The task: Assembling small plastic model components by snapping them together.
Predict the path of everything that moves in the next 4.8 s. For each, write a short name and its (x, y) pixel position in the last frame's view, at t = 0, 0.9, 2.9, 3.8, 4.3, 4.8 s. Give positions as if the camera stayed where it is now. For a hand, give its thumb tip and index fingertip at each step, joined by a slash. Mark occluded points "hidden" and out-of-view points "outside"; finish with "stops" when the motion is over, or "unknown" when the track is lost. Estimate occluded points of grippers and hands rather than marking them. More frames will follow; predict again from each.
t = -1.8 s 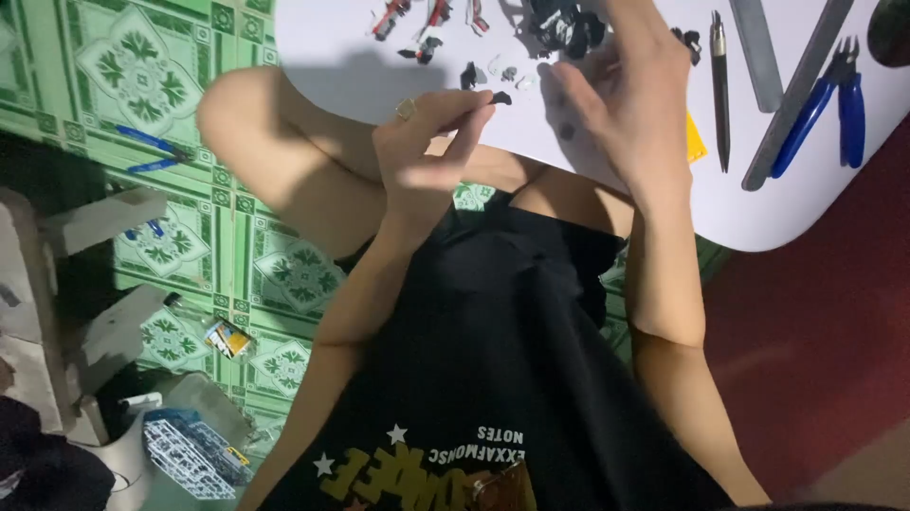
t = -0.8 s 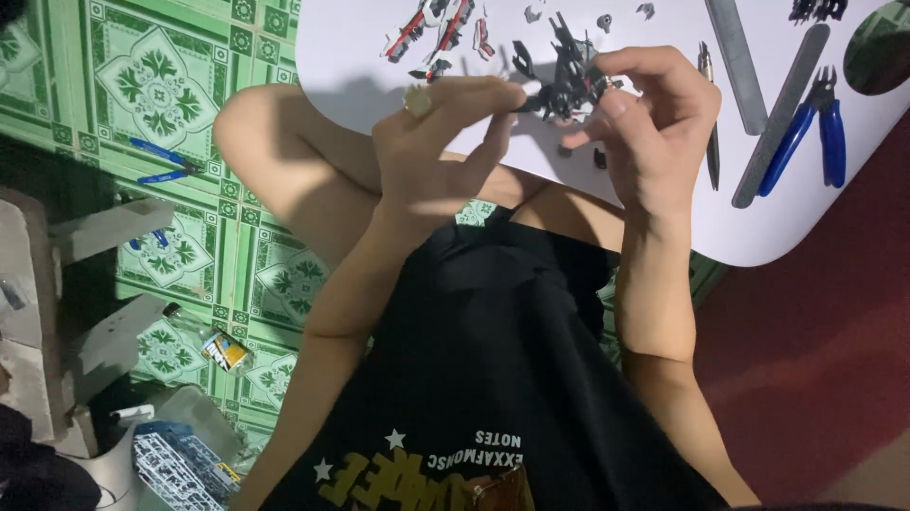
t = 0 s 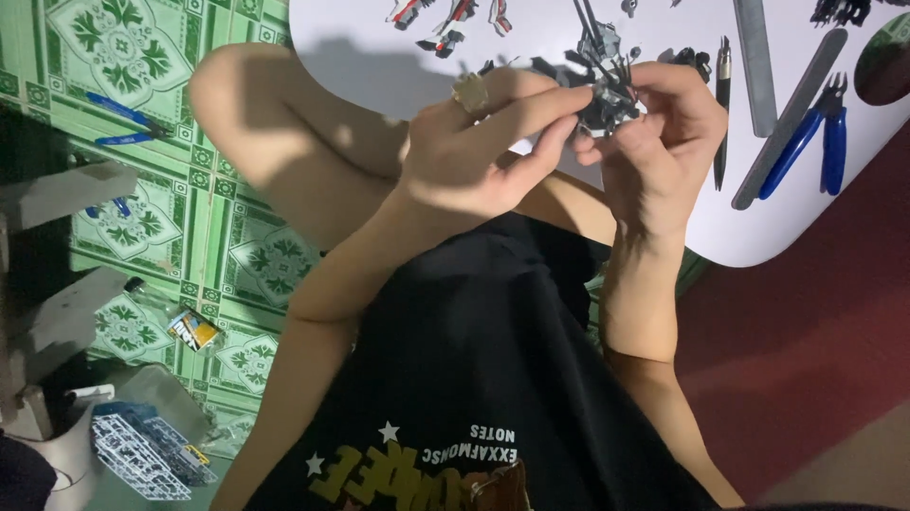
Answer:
black spiky model body assembly: (609, 99) (612, 116) hidden outside (632, 61) (628, 82)
small black armor piece: hidden hidden (551, 131) (651, 60) (665, 82) (658, 103)
left hand: (563, 108)/(582, 92) (564, 116)/(579, 121) (531, 140)/(533, 111) (607, 19)/outside (604, 79)/(611, 36) (600, 109)/(594, 62)
right hand: (624, 126)/(628, 77) (601, 155)/(647, 100) (549, 143)/(567, 124) (657, 65)/(664, 45) (674, 92)/(676, 77) (677, 101)/(673, 96)

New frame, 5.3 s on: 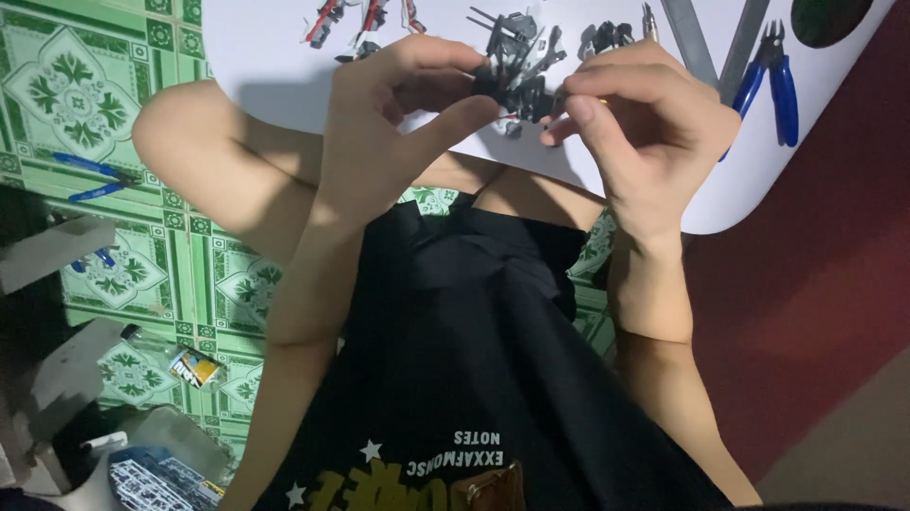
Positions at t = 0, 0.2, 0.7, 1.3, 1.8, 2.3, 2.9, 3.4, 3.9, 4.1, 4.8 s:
black spiky model body assembly: (515, 88) (508, 84) (502, 58) (526, 57) (538, 108) (524, 111) (534, 120) (537, 124) (530, 130) (530, 132) hidden
small black armor piece: (556, 102) (554, 104) (569, 97) (589, 83) (606, 118) (573, 125) (562, 138) (564, 136) (554, 139) (548, 134) (593, 139)
left hand: (493, 108)/(482, 69) (490, 105)/(480, 68) (478, 76)/(467, 42) (502, 74)/(491, 39) (514, 131)/(503, 78) (506, 133)/(495, 83) (511, 137)/(503, 87) (515, 132)/(500, 110) (508, 115)/(510, 100) (511, 114)/(512, 110) unknown
right hand: (571, 92)/(569, 86) (576, 89)/(574, 83) (589, 77)/(580, 82) (606, 76)/(590, 70) (631, 126)/(601, 116) (590, 113)/(581, 111) (566, 140)/(574, 122) (571, 123)/(575, 116) (557, 132)/(561, 136) (557, 127)/(562, 138) (607, 133)/(603, 137)

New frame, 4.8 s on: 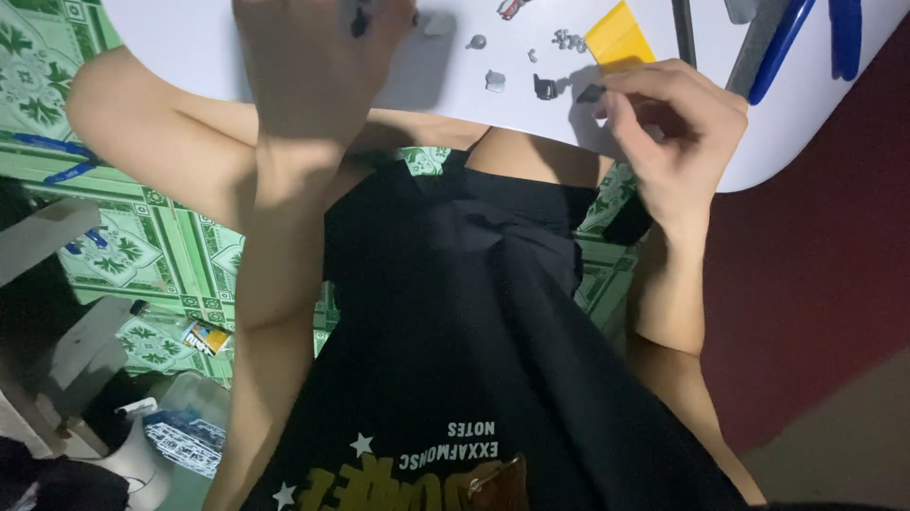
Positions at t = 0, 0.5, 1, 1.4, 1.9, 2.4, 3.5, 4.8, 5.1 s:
small black armor piece: (590, 94) (589, 98) (584, 102) (584, 114) (534, 156) (557, 106) (495, 174) (550, 124) (553, 122)
small dark angular shell piece: (545, 88) (545, 88) (534, 108) (525, 124) (457, 145) (434, 104) (450, 81) stops
right hand: (607, 86)/(602, 90) (598, 93)/(600, 94) (597, 96)/(595, 96) (598, 108)/(597, 111) (541, 142)/(540, 137) (571, 102)/(568, 99) (504, 170)/(501, 164) (548, 125)/(556, 109) (550, 119)/(553, 103)

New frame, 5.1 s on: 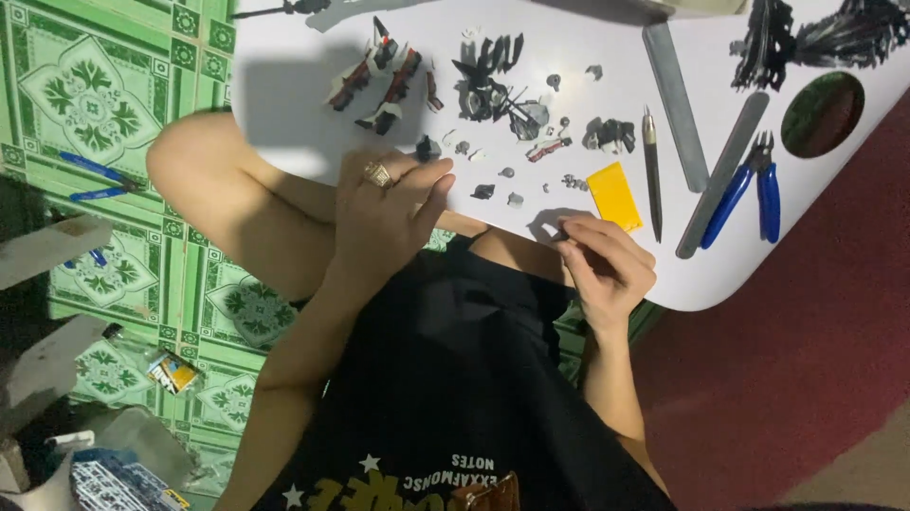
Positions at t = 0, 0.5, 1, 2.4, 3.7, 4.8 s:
small black armor piece: (560, 236) (553, 226) (552, 226) (536, 321) (527, 329) (532, 318)
left hand: (451, 180)/(455, 159) (427, 69)/(423, 56) outside/(421, 16) (506, 337)/(510, 328) (517, 339)/(510, 326) (519, 319)/(525, 319)
right hand: (558, 233)/(562, 223) (557, 233)/(558, 222) (557, 244)/(559, 232) (537, 325)/(541, 306) (527, 340)/(533, 324) (538, 324)/(536, 303)

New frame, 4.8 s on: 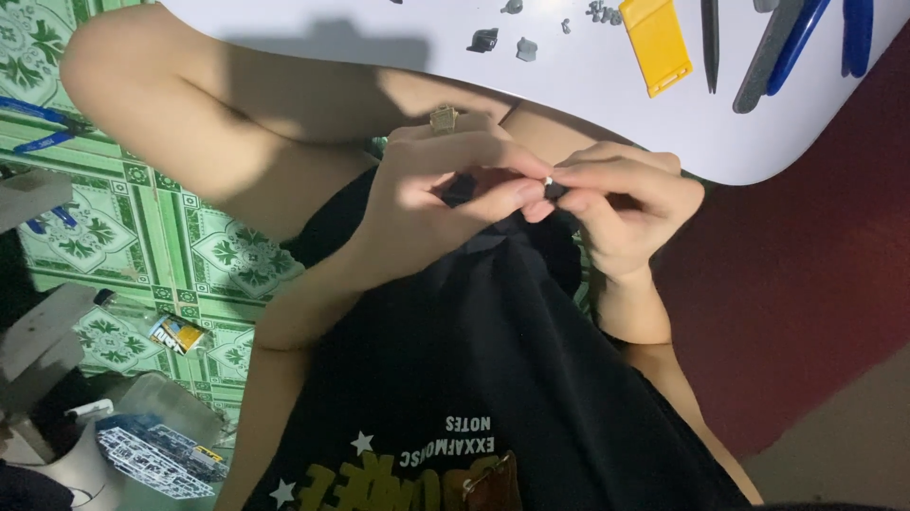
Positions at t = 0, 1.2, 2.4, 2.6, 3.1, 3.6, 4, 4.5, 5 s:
small black armor piece: (555, 190) (553, 199) (541, 181) (526, 183) (533, 161) (534, 155) (535, 153) (540, 154) (513, 179)
small white curved piece: (547, 182) (544, 200) (532, 183) (518, 184) (525, 161) (521, 157) (524, 156) (529, 159) (506, 174)
left hand: (540, 179)/(547, 176) (543, 191)/(550, 191) (535, 189)/(534, 172) (520, 179)/(520, 181) (534, 173)/(531, 154) (524, 162)/(524, 168) (527, 162)/(526, 173) (531, 164)/(537, 141) (506, 179)/(515, 166)
right hand: (564, 195)/(558, 171) (563, 195)/(571, 182) (552, 177)/(554, 162) (538, 174)/(540, 161) (548, 152)/(548, 139) (549, 165)/(557, 148) (544, 156)/(548, 145) (539, 162)/(541, 158) (517, 176)/(524, 168)

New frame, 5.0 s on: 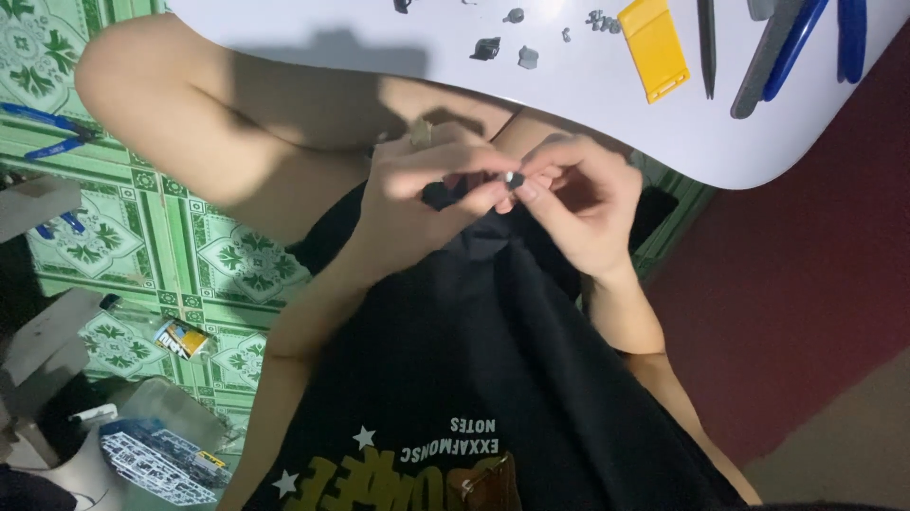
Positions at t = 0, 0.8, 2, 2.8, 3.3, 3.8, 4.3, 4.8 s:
small black armor piece: (516, 182) (438, 106) hidden hidden hidden hidden hidden hidden
small white curved piece: (509, 176) hidden (378, 2) (486, 255) (504, 278) (519, 244) (513, 194) (502, 179)
small gray joint piece: hidden hidden hidden (541, 240) (539, 208) (546, 219) (550, 170) (528, 164)
left hand: (509, 181)/(518, 168) (443, 119)/(443, 81) (401, 23)/outside (495, 259)/(491, 223) (519, 286)/(526, 248) (533, 243)/(536, 204) (538, 201)/(530, 158) (514, 181)/(508, 156)
right hand: (519, 178)/(527, 171) outside unknown

